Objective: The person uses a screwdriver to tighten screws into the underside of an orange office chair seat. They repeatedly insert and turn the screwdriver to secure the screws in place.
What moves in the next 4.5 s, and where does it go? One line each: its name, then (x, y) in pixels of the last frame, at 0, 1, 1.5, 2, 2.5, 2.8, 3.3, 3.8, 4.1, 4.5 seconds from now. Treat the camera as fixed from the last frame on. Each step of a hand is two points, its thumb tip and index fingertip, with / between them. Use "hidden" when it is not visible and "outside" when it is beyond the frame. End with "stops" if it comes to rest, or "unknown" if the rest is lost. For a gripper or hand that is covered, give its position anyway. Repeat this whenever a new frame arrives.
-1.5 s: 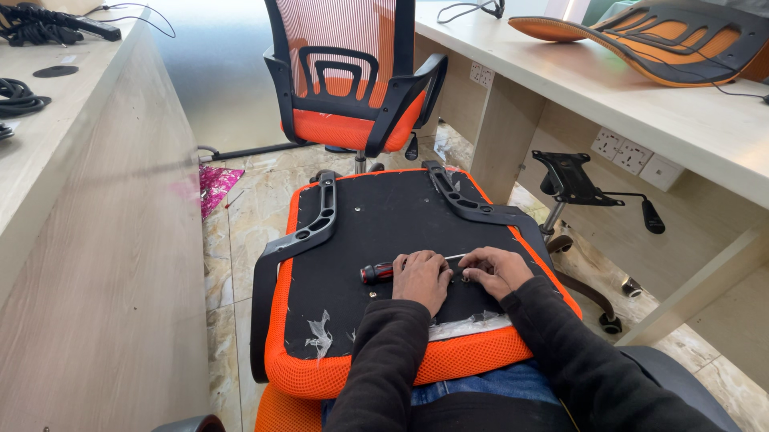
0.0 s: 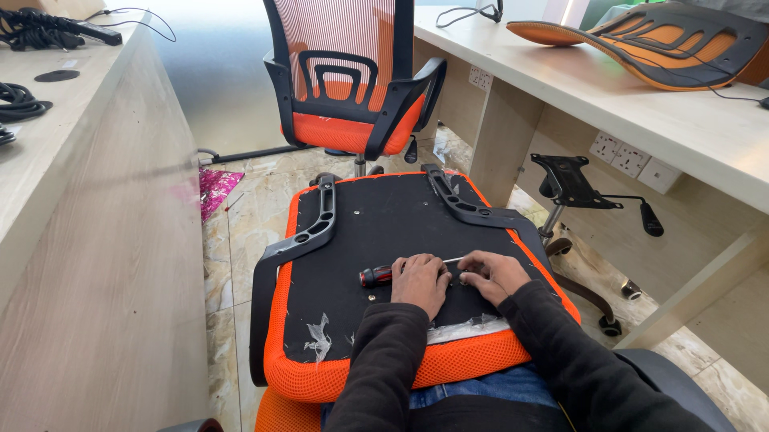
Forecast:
red and black screwdriver: (388, 272) (388, 272) (388, 272) (388, 272) (392, 269) (425, 227) (494, 196) (479, 203) (483, 202) (466, 208)
left hand: (449, 276)/(445, 273) (449, 276)/(445, 272) (448, 276)/(444, 274) (451, 284)/(446, 278) (438, 292)/(444, 272) (437, 288)/(446, 267) (438, 263)/(437, 260) (441, 259)/(449, 263) (473, 271)/(465, 258) (469, 266)/(466, 258)
right hand: (459, 276)/(461, 266) (460, 279)/(461, 264) (459, 278)/(469, 275) (459, 263)/(457, 253) (451, 273)/(445, 262) (457, 244)/(454, 251) (476, 238)/(477, 234) (468, 245)/(467, 243) (467, 246)/(474, 244) (467, 245)/(462, 242)

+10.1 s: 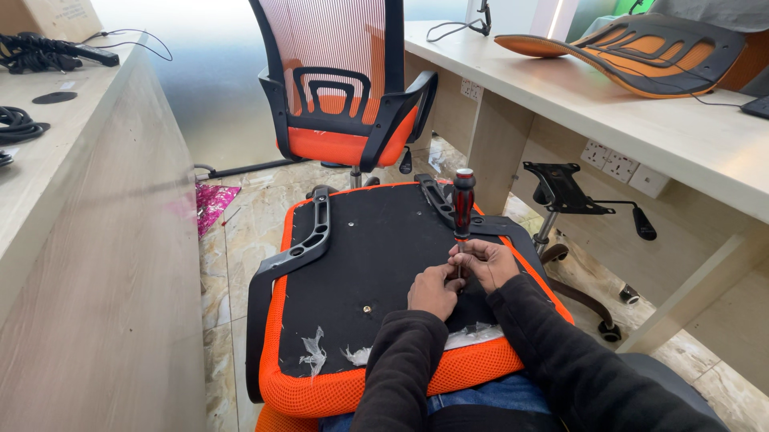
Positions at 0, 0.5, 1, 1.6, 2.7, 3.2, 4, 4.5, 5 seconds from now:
right hand: (458, 255)/(453, 252) (457, 258)/(459, 255) (461, 258)/(456, 252) (460, 259)/(458, 258) (459, 258)/(453, 253) (463, 256)/(456, 257) (462, 259)/(459, 260) (464, 261)/(463, 263) (461, 262)/(467, 263)

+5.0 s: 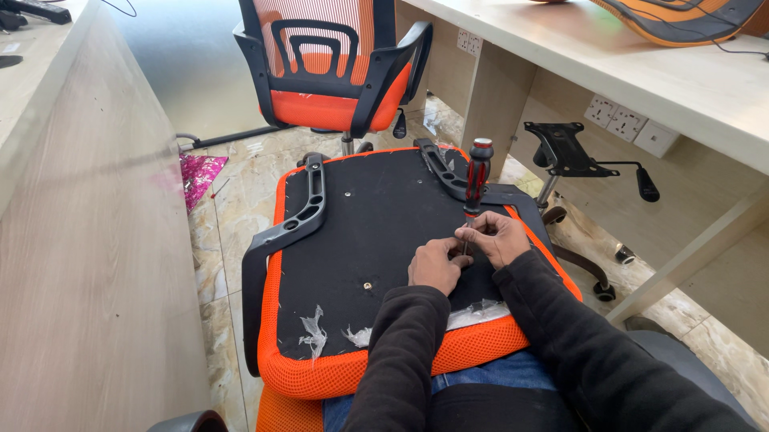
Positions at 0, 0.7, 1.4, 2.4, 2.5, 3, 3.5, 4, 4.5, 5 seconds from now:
red and black screwdriver: (473, 194) (469, 198) (469, 199) (387, 207) (365, 214) (365, 218) (361, 224) (361, 224) stops
left hand: (468, 261)/(466, 254) (467, 260)/(468, 252) (462, 260)/(466, 254) (332, 249)/(335, 250) (331, 251)/(336, 254) (339, 253)/(342, 255) (348, 260)/(354, 256) (354, 281)/(363, 258) (363, 278)/(374, 266) (366, 272)/(372, 265)
right hand: (462, 231)/(467, 232) (463, 233)/(459, 231) (472, 212)/(460, 201) (384, 218)/(375, 216) (364, 228)/(354, 222) (364, 232)/(354, 223) (362, 238)/(354, 227) (362, 238)/(353, 226) (352, 241)/(346, 230) (354, 233)/(349, 232)

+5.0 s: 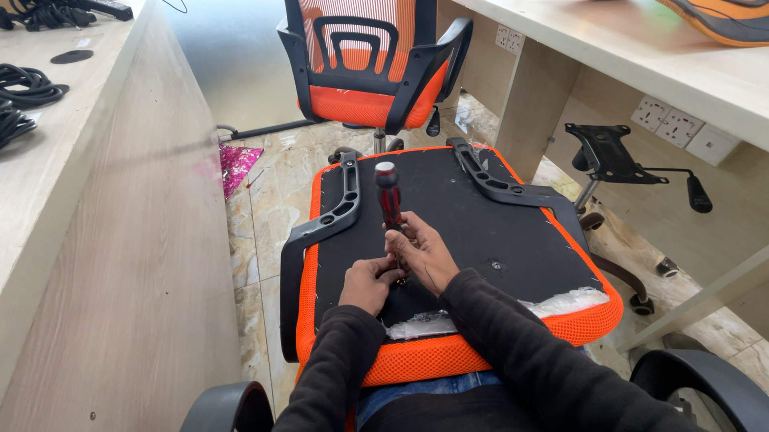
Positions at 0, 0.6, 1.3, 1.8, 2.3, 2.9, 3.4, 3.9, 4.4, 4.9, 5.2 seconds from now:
right hand: (390, 232)/(384, 230) (387, 245)/(387, 238) (384, 255)/(382, 248) (386, 251)/(381, 246) (388, 246)/(382, 247) (394, 247)/(389, 246) (395, 245)/(389, 244) (397, 243)/(390, 245) (397, 244)/(389, 244) (397, 245)/(389, 244) (393, 252)/(392, 245)

